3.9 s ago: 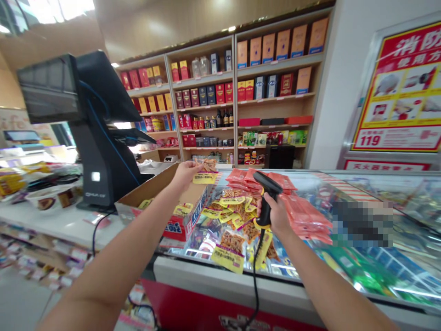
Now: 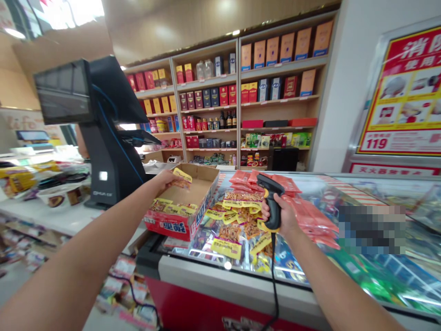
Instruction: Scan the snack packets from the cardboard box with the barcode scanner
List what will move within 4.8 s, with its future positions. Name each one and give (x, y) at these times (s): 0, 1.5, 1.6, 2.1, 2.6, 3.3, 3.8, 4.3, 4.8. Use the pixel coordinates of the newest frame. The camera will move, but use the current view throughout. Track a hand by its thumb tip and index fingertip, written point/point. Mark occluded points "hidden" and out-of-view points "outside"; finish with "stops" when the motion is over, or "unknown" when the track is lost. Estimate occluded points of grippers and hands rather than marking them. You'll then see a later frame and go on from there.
black and yellow barcode scanner: (272, 197) (263, 204) (263, 203) (265, 201) (274, 195) (273, 197) (273, 197) (273, 195) (265, 201)
yellow snack packet: (181, 178) (229, 187) (229, 187) (228, 186) (231, 190) (237, 196) (237, 196) hidden hidden
yellow snack packet: hidden hidden hidden hidden hidden (171, 208) (178, 179) (228, 182) (233, 192)
left hand: (188, 174)/(182, 174) (230, 192)/(226, 193) stops
right hand: (272, 194)/(268, 202) (257, 201)/(260, 207) (257, 201)/(260, 208) (260, 198)/(263, 206) (270, 193)/(271, 199) (269, 193)/(271, 199) (269, 193)/(269, 200) (269, 194)/(269, 200) (259, 198)/(262, 205)

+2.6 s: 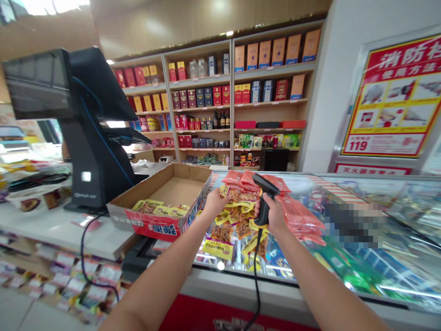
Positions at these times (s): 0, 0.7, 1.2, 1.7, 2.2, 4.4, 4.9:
black and yellow barcode scanner: (265, 195) (265, 196) (265, 196) (264, 195) (257, 201) (280, 193) (275, 193)
yellow snack packet: hidden (161, 210) (169, 179) (220, 183) (226, 192) (247, 203) (247, 203)
right hand: (262, 193)/(263, 199) (261, 193)/(262, 199) (261, 193)/(261, 200) (260, 193)/(261, 199) (251, 198)/(254, 205) (277, 188)/(277, 196) (271, 190)/(273, 197)

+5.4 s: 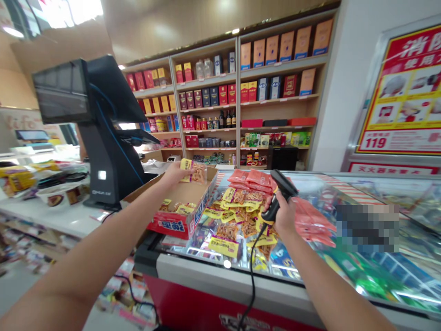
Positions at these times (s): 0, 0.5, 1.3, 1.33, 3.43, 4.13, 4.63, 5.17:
black and yellow barcode scanner: (280, 193) (274, 194) (256, 205) (256, 205) (280, 192) (278, 192) (277, 192) (261, 201)
yellow snack packet: hidden (235, 189) (225, 191) (224, 191) (235, 196) (235, 196) (235, 196) hidden
yellow snack packet: hidden (160, 203) (160, 203) (160, 203) (160, 203) (167, 202) (198, 168) (225, 183)
right hand: (275, 190)/(275, 198) (269, 192)/(269, 198) (252, 206)/(254, 210) (252, 206)/(254, 210) (277, 188)/(278, 196) (274, 190)/(274, 198) (274, 190)/(272, 199) (254, 198)/(258, 207)

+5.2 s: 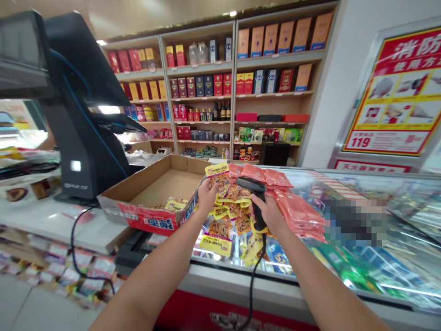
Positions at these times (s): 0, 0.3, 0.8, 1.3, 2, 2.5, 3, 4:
black and yellow barcode scanner: (256, 197) (253, 200) (253, 201) (256, 198) (265, 190) (263, 190) (262, 192) (247, 206)
yellow snack packet: (219, 177) (220, 178) (219, 178) (219, 178) (230, 222) stops
yellow snack packet: (175, 205) (175, 205) (175, 205) (175, 205) (174, 204) (173, 204) (183, 196) (205, 180)
left hand: (219, 183)/(217, 181) (220, 183)/(219, 179) (220, 184)/(219, 179) (220, 184)/(218, 179) (213, 183)/(211, 184) (169, 210)/(165, 205) unknown
right hand: (249, 194)/(253, 204) (245, 198)/(250, 203) (245, 199)/(250, 205) (251, 193)/(254, 201) (264, 188)/(262, 195) (262, 189)/(260, 195) (260, 189)/(259, 197) (244, 204)/(245, 213)

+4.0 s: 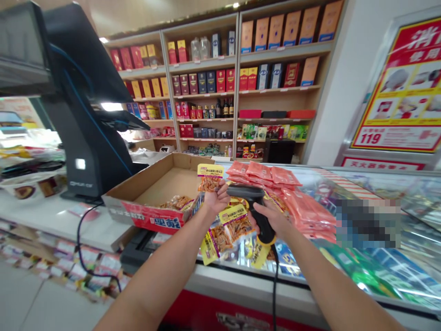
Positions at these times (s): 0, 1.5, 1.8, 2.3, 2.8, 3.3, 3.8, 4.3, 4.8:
black and yellow barcode scanner: (255, 205) (272, 189) (271, 188) (271, 188) (271, 190) (261, 199) (260, 200) (263, 195) (270, 189)
yellow snack packet: (209, 178) (239, 188) (241, 192) (241, 192) (241, 192) hidden hidden hidden hidden
yellow snack packet: (181, 202) (181, 202) (182, 200) (183, 196) (226, 167) (228, 180) (226, 183) (225, 178) (219, 179)
left hand: (223, 181)/(219, 185) (236, 195)/(228, 187) (209, 185)/(201, 182) (191, 188)/(184, 187) (228, 172)/(224, 169) (227, 183)/(226, 188) (227, 183)/(220, 193) (224, 180)/(225, 182) (220, 181)/(216, 176)
right hand: (252, 204)/(253, 212) (273, 187)/(268, 196) (272, 186)/(266, 197) (270, 187)/(266, 197) (270, 188)/(265, 197) (256, 197)/(258, 204) (254, 201)/(256, 211) (260, 195)/(260, 204) (270, 188)/(266, 194)

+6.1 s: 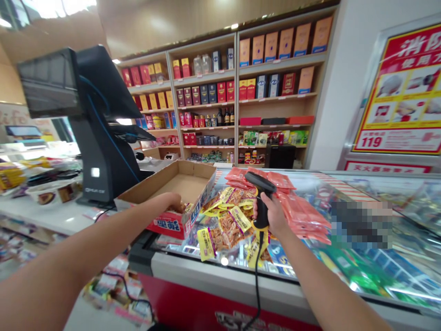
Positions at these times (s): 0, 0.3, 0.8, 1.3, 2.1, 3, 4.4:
black and yellow barcode scanner: (262, 192) (262, 193) (262, 193) (261, 193) (252, 205) (253, 205) (270, 188)
yellow snack packet: (182, 202) (183, 201) (210, 170) (221, 181) (213, 198) (214, 199) (239, 197)
right hand: (259, 192)/(259, 200) (258, 192)/(259, 201) (259, 192)/(258, 200) (258, 193)/(258, 200) (250, 204)/(249, 212) (250, 205)/(250, 213) (269, 190)/(266, 196)

